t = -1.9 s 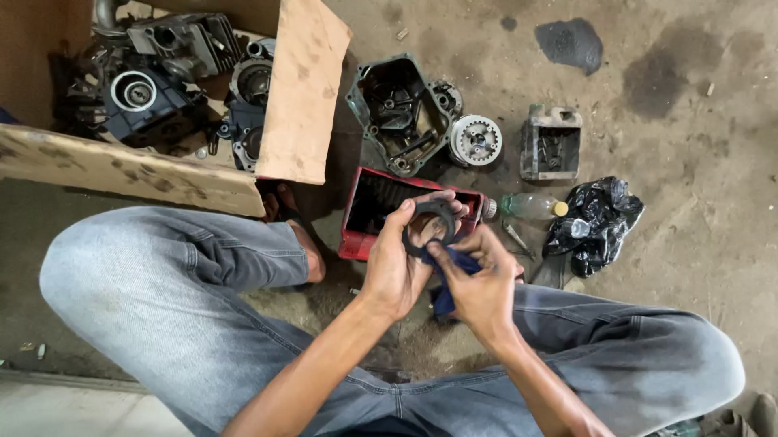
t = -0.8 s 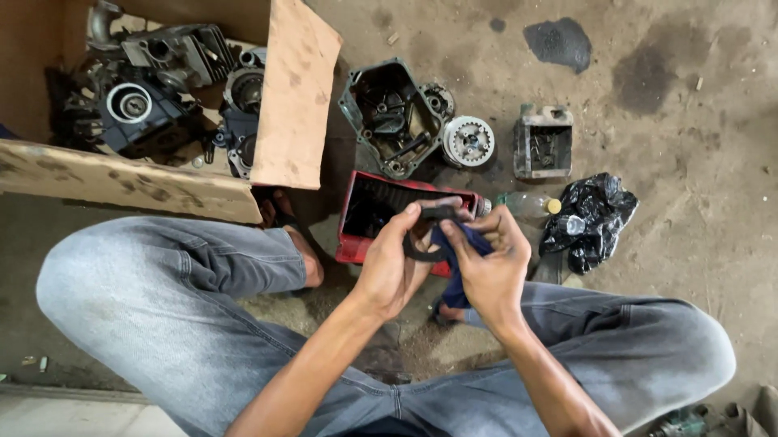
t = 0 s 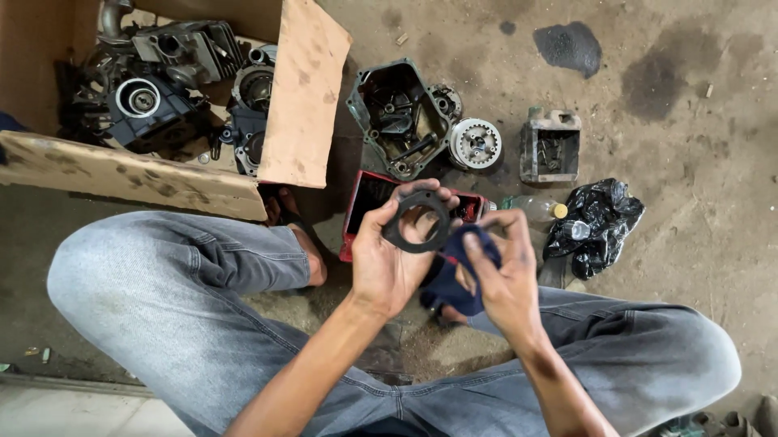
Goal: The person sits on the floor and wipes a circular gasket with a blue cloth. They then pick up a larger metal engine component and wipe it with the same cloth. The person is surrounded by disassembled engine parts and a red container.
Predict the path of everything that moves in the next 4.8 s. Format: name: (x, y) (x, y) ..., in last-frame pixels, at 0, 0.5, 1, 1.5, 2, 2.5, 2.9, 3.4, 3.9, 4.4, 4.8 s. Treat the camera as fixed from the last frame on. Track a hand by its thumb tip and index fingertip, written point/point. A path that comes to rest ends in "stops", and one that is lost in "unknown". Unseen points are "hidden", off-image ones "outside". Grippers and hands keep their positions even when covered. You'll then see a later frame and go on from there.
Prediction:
dark ring-shaped gasket: (417, 222) (422, 226) (425, 224) (428, 223) (432, 222) (436, 223) (434, 225) (436, 229) (430, 225) (432, 226) (438, 236)
blue cloth: (457, 269) (453, 261) (434, 273) (456, 264) (459, 263) (450, 272) (466, 257) (461, 268) (491, 274) (472, 259) (478, 249)
left hand: (390, 201)/(430, 180) (398, 207)/(433, 188) (397, 204)/(433, 187) (401, 202)/(434, 183) (404, 200)/(436, 180) (407, 203)/(441, 183) (406, 203)/(443, 184) (414, 210)/(444, 194) (400, 199)/(443, 181) (410, 200)/(444, 180) (425, 202)/(457, 186)
right hand: (472, 235)/(480, 221) (446, 231)/(468, 240) (418, 251)/(443, 260) (437, 236)/(464, 248) (450, 238)/(473, 250) (434, 251)/(460, 265) (456, 229)/(483, 246) (447, 235)/(481, 251) (484, 230)/(511, 212) (447, 233)/(474, 243) (452, 227)/(480, 237)

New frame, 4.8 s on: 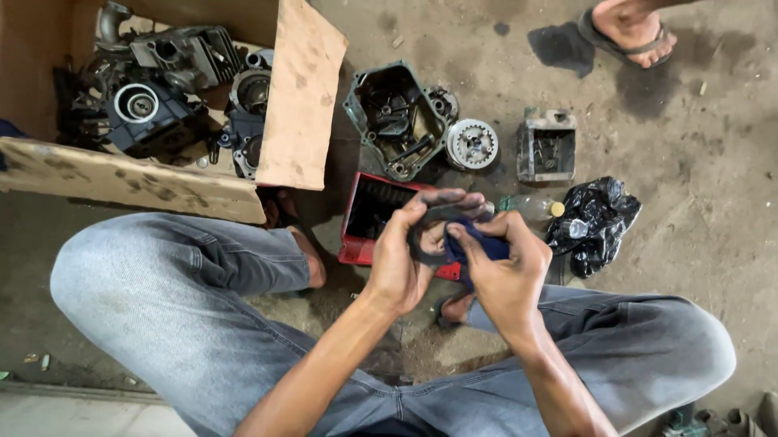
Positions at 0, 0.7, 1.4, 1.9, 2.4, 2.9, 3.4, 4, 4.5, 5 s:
dark ring-shaped gasket: (434, 234) (429, 233) (422, 239) (415, 237) (414, 238) (415, 244) (415, 240) (387, 226) (383, 227) (398, 234)
blue cloth: (474, 246) (491, 257) (449, 241) (434, 232) (401, 245) (466, 230) (417, 226) (401, 279) (420, 273) (414, 280)
left hand: (421, 202)/(452, 185) (402, 204)/(442, 187) (434, 209)/(431, 205) (390, 192)/(441, 193) (361, 177)/(452, 171) (371, 184)/(454, 174) (368, 184)/(439, 170) (328, 179)/(396, 162) (337, 174)/(395, 157) (358, 183)/(421, 164)
right hand: (448, 226)/(475, 235) (503, 218)/(513, 208) (430, 257)/(450, 219) (430, 239)/(414, 220) (427, 263)/(393, 239) (440, 253)/(411, 221) (446, 265)/(421, 217) (422, 293)/(394, 257) (419, 287)/(398, 264) (397, 270)/(393, 262)

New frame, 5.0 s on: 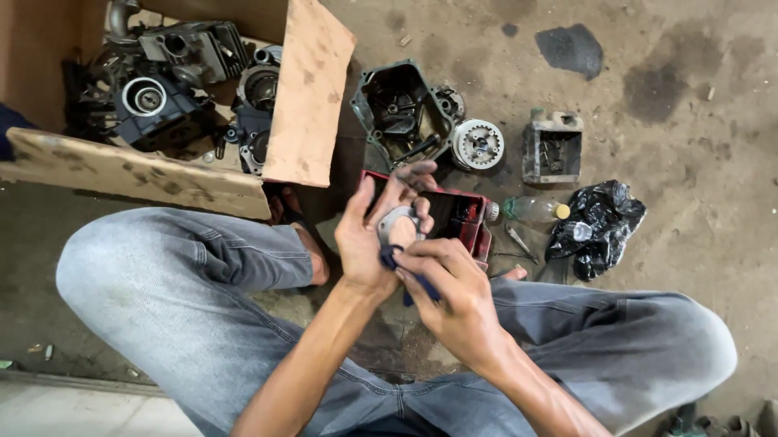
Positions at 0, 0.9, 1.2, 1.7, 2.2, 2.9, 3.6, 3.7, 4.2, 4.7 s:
dark ring-shaped gasket: (401, 232) (417, 236) (417, 233) (403, 232) (404, 233) (420, 240) (411, 241) (413, 243) (417, 249) (414, 255)
blue cloth: (416, 278) (431, 268) (424, 273) (418, 286) (423, 299) (436, 273) (454, 292) (476, 273) (445, 260) (437, 268)
left hand: (362, 179)/(426, 162) (379, 179)/(456, 170) (367, 174)/(450, 167) (357, 169)/(431, 158) (366, 165)/(438, 164) (401, 187)/(461, 179) (395, 185)/(443, 162) (404, 200)/(443, 163) (392, 188)/(447, 172) (383, 187)/(450, 175)
right hand: (399, 268)/(395, 260) (406, 246)/(405, 249) (403, 259)/(401, 257) (398, 272)/(398, 262) (416, 287)/(402, 268) (415, 247)/(416, 244) (432, 266)/(431, 246) (465, 243)/(467, 230) (425, 240)/(417, 226) (422, 243)/(410, 240)

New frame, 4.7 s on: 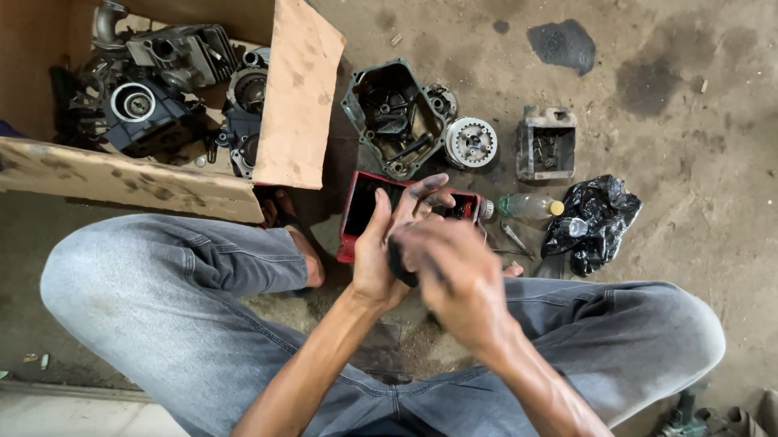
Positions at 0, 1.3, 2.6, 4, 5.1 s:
dark ring-shaped gasket: (406, 255) (383, 239) (385, 241) (372, 235) (378, 238)
blue cloth: (428, 267) (409, 242) (442, 263) (418, 288) (423, 283)
left hand: (373, 188)/(440, 175) (374, 239)/(396, 149) (368, 243)/(399, 147) (361, 232)/(376, 145) (371, 236)/(389, 149)
right hand: (413, 243)/(400, 240) (420, 243)/(397, 223) (428, 254)/(431, 230) (401, 266)/(397, 253) (407, 261)/(403, 242)

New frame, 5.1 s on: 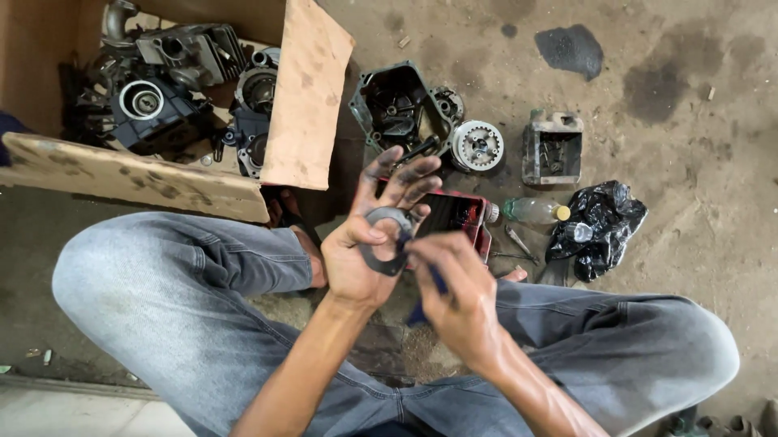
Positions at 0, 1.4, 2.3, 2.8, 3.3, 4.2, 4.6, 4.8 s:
left hand: (378, 236)/(398, 149) (370, 238)/(389, 144) (370, 238)/(388, 143) (363, 240)/(382, 144) (378, 260)/(407, 154) (368, 244)/(385, 143) stops
right hand: (413, 262)/(410, 243) (406, 276)/(405, 258) (412, 266)/(408, 248) (395, 290)/(393, 273) (425, 256)/(422, 238) (409, 272)/(410, 254) stops

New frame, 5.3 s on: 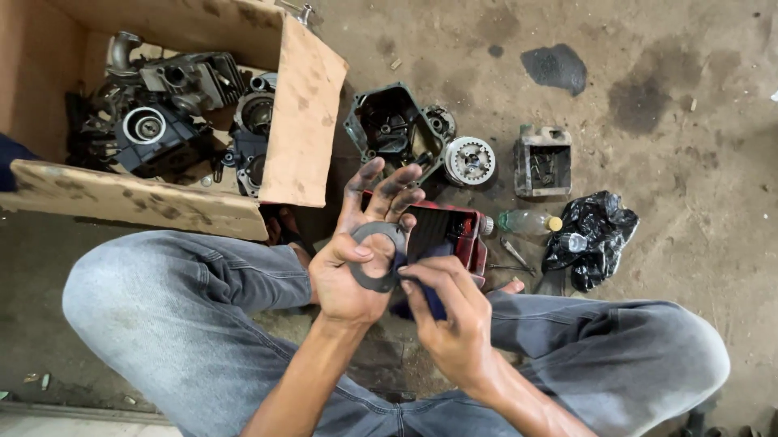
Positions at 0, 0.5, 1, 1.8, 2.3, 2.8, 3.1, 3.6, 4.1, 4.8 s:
dark ring-shaped gasket: (377, 255) (376, 253) (381, 251) (384, 260) (383, 256) (383, 258) (398, 265) (385, 262) (381, 266) (378, 262)
blue cloth: (427, 289) (423, 282) (429, 296) (437, 270) (437, 272) (416, 305) (414, 293) (385, 288) (448, 295) (417, 309)
left hand: (363, 251)/(379, 162) (367, 250)/(380, 160) (364, 251)/(386, 155) (376, 253)/(413, 170) (376, 253)/(403, 156) (363, 216)/(403, 160) (381, 213)/(439, 186) (373, 228)/(394, 163) (370, 239)/(395, 160) (370, 240)/(386, 169)
right hand: (407, 287)/(405, 272) (405, 280)/(405, 264) (411, 283)/(409, 269) (415, 269)/(410, 253) (418, 266)/(417, 249) (401, 302)/(395, 286) (393, 287)/(388, 269) (402, 314)/(385, 297) (431, 280)/(430, 263) (395, 310)/(392, 292)

